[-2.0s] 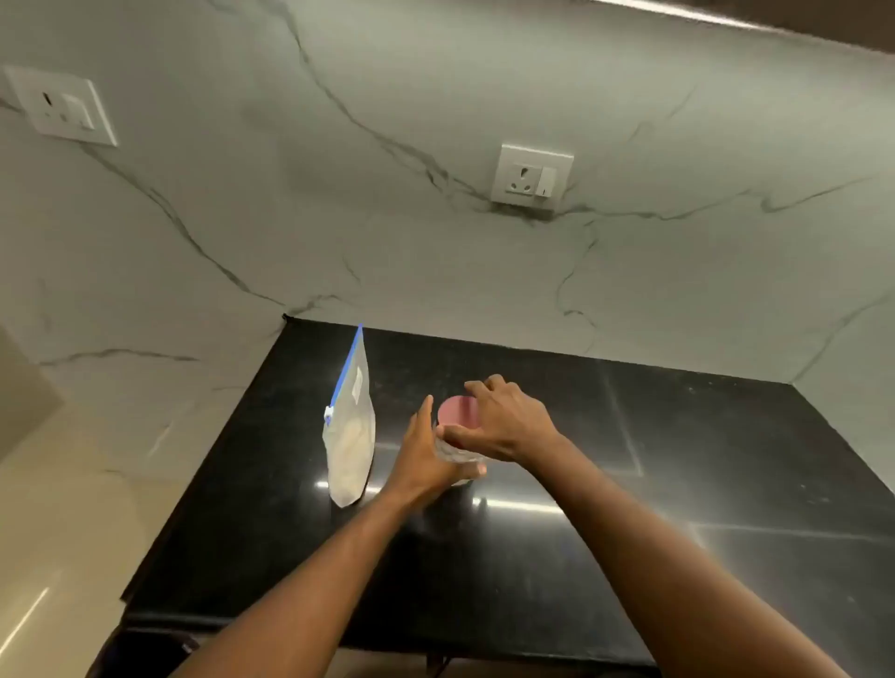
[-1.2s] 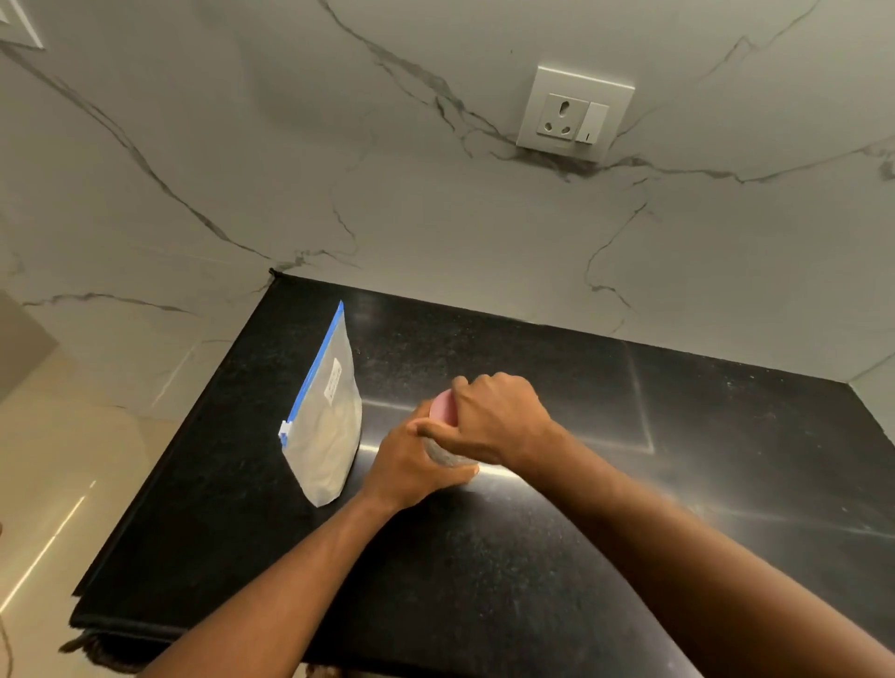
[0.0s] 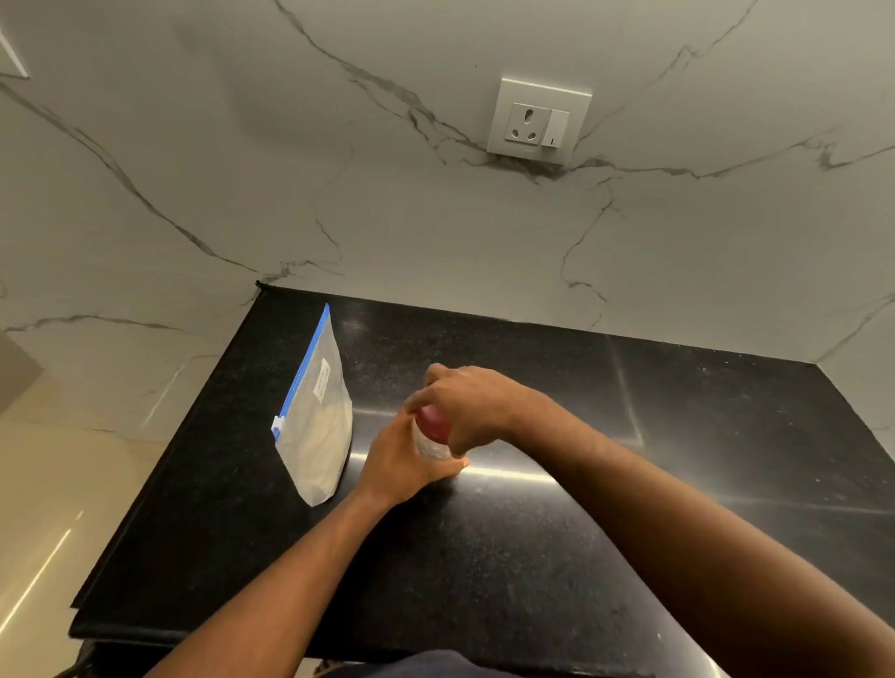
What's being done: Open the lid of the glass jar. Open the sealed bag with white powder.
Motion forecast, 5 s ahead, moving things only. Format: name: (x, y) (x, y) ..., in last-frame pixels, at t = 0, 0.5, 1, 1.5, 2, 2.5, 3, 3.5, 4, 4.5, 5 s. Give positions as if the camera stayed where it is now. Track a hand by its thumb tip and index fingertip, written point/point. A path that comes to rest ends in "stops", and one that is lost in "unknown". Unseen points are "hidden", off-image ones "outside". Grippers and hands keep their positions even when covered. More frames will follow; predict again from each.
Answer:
red jar lid: (436, 419) (513, 430) (509, 456) stops
clear plastic bag with blue zipper: (315, 414) (315, 414) (315, 414) (315, 414) (315, 435) (323, 418) (322, 409) (320, 424) (323, 425) (326, 425) (323, 413)
left hand: (472, 461)/(438, 410) (477, 478)/(413, 401) (458, 488)/(418, 442) (305, 444)/(258, 432) (264, 453)/(255, 432) (275, 452)/(265, 435) (271, 435)/(261, 427) (293, 381)/(299, 383) (288, 393)/(302, 387) (297, 393)/(304, 393) (245, 365)/(239, 375)
right hand: (445, 445)/(407, 401) (493, 450)/(529, 438) (497, 456)/(525, 407) (297, 431)/(257, 392) (280, 414)/(256, 405) (334, 340)/(319, 335) (325, 315)/(316, 290) (296, 366)/(299, 377) (311, 369)/(307, 374) (315, 368)/(305, 384) (363, 362)/(355, 386)

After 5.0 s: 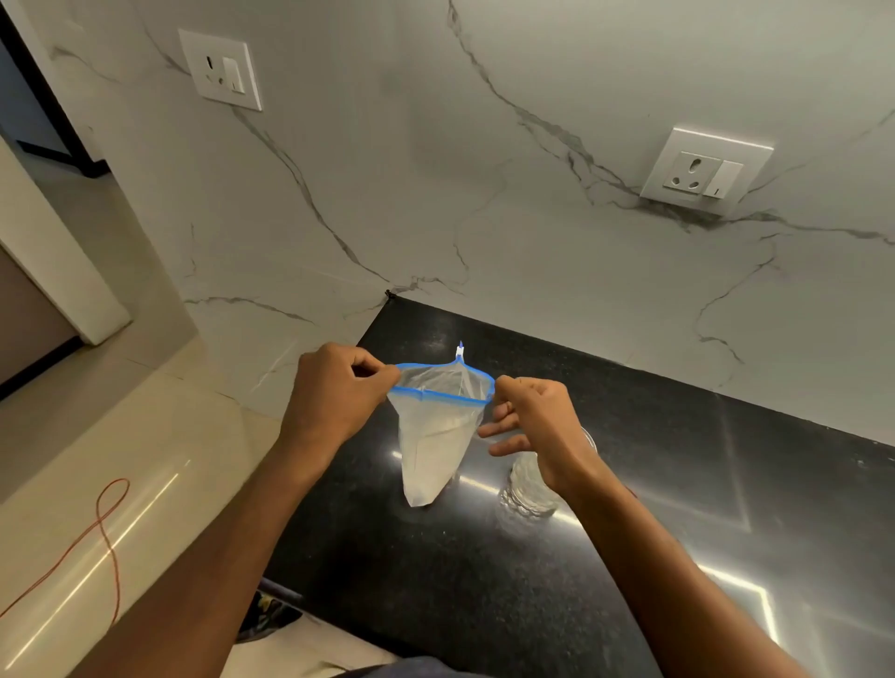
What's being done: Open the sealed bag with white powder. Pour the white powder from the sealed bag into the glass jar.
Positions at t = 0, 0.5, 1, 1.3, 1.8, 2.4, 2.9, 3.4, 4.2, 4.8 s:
clear plastic bag with blue zipper: (439, 424) (443, 425) (510, 346) (597, 352) (674, 395) (706, 402) (686, 398) (681, 407) (639, 412) (617, 404)
left hand: (394, 368)/(387, 375) (481, 350)/(490, 331) (564, 267)/(571, 257) (684, 254)/(691, 241) (746, 318)/(753, 300) (740, 330)/(779, 321) (711, 320)/(731, 312) (606, 337)/(631, 322) (534, 371)/(549, 358) (515, 374)/(523, 359)
right hand: (496, 384)/(485, 406) (476, 396)/(469, 407) (583, 368)/(587, 346) (667, 375)/(624, 372) (766, 411)/(737, 411) (744, 446)/(723, 431) (767, 440)/(758, 427) (814, 420)/(812, 425) (749, 380)/(744, 379) (721, 356)/(713, 352)

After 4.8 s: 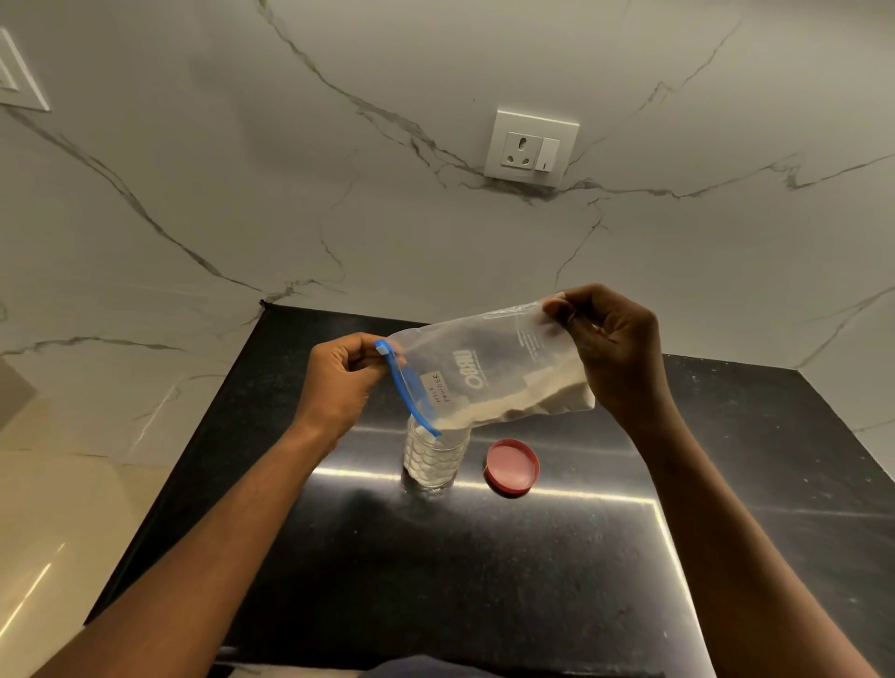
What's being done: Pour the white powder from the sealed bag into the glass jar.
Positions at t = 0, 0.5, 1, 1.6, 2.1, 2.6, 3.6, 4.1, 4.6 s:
left hand: (392, 359)/(396, 343) (399, 359)/(404, 342) (396, 363)/(402, 349) (397, 364)/(404, 349) (394, 364)/(396, 349) (394, 362)/(395, 347) (396, 379)/(404, 368) (421, 394)/(421, 375) (418, 397)/(419, 376)

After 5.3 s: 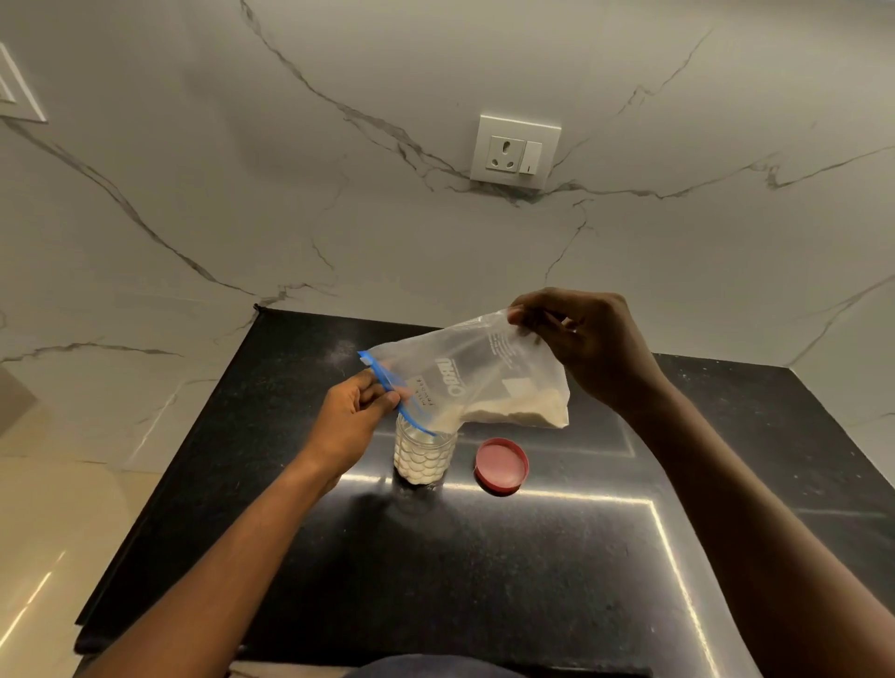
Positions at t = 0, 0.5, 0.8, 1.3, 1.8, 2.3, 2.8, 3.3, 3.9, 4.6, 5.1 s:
clear plastic bag with blue zipper: (468, 373) (465, 377) (463, 373) (460, 376) (464, 387) (467, 386) (487, 382) (486, 371) (457, 358) (449, 354) (444, 344)
left hand: (400, 395)/(404, 374) (397, 393)/(403, 375) (395, 394)/(402, 377) (396, 399)/(403, 383) (391, 400)/(397, 379) (396, 403)/(389, 363) (507, 332)/(493, 344) (501, 326)/(483, 343) (394, 406)/(386, 389) (382, 400)/(378, 379) (383, 400)/(378, 370)
right hand: (521, 315)/(509, 311) (506, 315)/(499, 314) (493, 308)/(489, 306) (489, 307)/(483, 305) (513, 320)/(509, 329) (523, 333)/(524, 341) (516, 316)/(516, 309) (521, 405)/(536, 400) (533, 389)/(539, 391) (552, 358)/(542, 362) (540, 372)/(529, 347)

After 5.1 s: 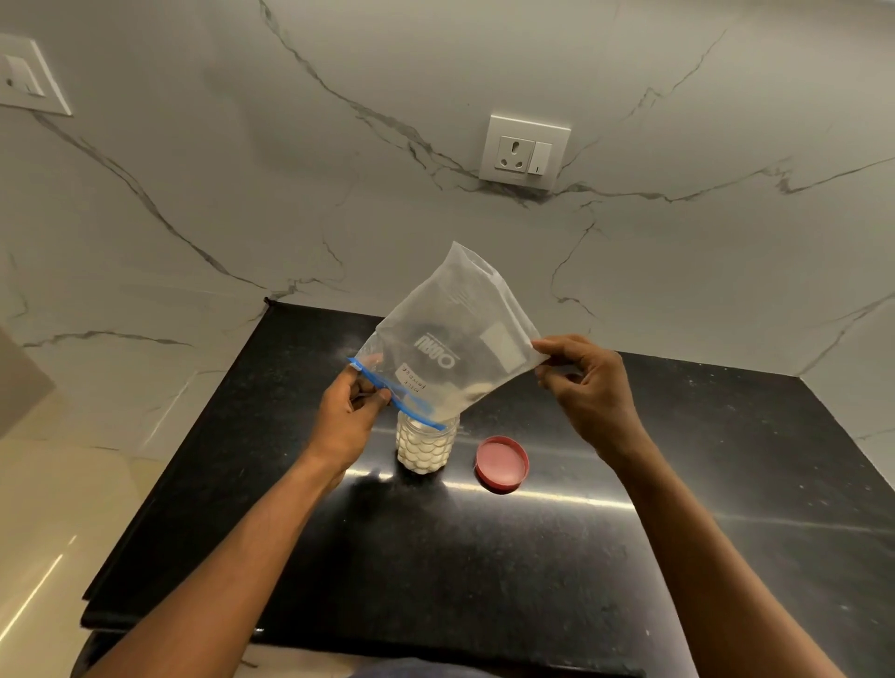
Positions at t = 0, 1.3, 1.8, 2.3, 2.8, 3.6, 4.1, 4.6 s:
clear plastic bag with blue zipper: (447, 340) (450, 341) (439, 343) (433, 343) (443, 344) (438, 346) (464, 345) (466, 353)
right hand: (541, 370)/(531, 345) (501, 387)/(505, 357) (476, 384)/(476, 372) (470, 386)/(471, 371) (471, 390)/(475, 371) (473, 387)/(476, 376) (485, 393)/(492, 377) (538, 366)/(545, 353)

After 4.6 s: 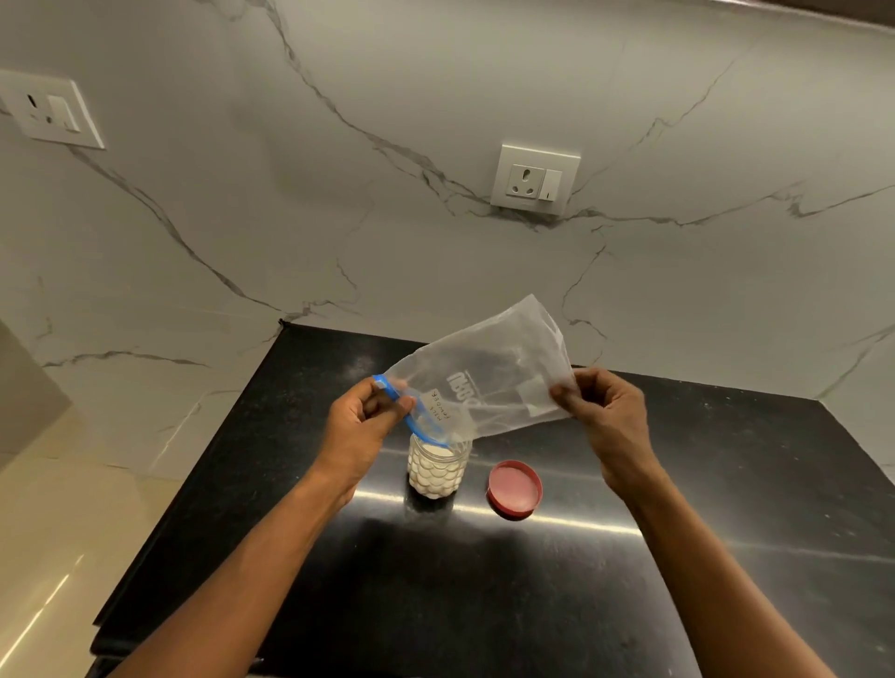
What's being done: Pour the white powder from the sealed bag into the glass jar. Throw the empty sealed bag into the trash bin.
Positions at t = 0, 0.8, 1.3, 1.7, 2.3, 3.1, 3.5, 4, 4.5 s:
clear plastic bag with blue zipper: (480, 376) (476, 374) (475, 370) (461, 361) (455, 363) (442, 361) (466, 355) (493, 389) (495, 367)
left hand: (407, 403)/(407, 388) (403, 400)/(399, 386) (404, 404)/(399, 388) (414, 414)/(401, 391) (417, 425)/(410, 402) (418, 425)/(407, 397) (420, 420)/(412, 396) (464, 365)/(464, 349) (497, 315)/(497, 295)
right hand: (552, 390)/(559, 377) (537, 323)/(534, 323) (535, 331)/(538, 322) (535, 369)/(536, 372) (529, 375)/(531, 376) (515, 340)/(518, 319) (527, 352)/(534, 353) (478, 327)/(468, 315) (499, 317)/(499, 305)

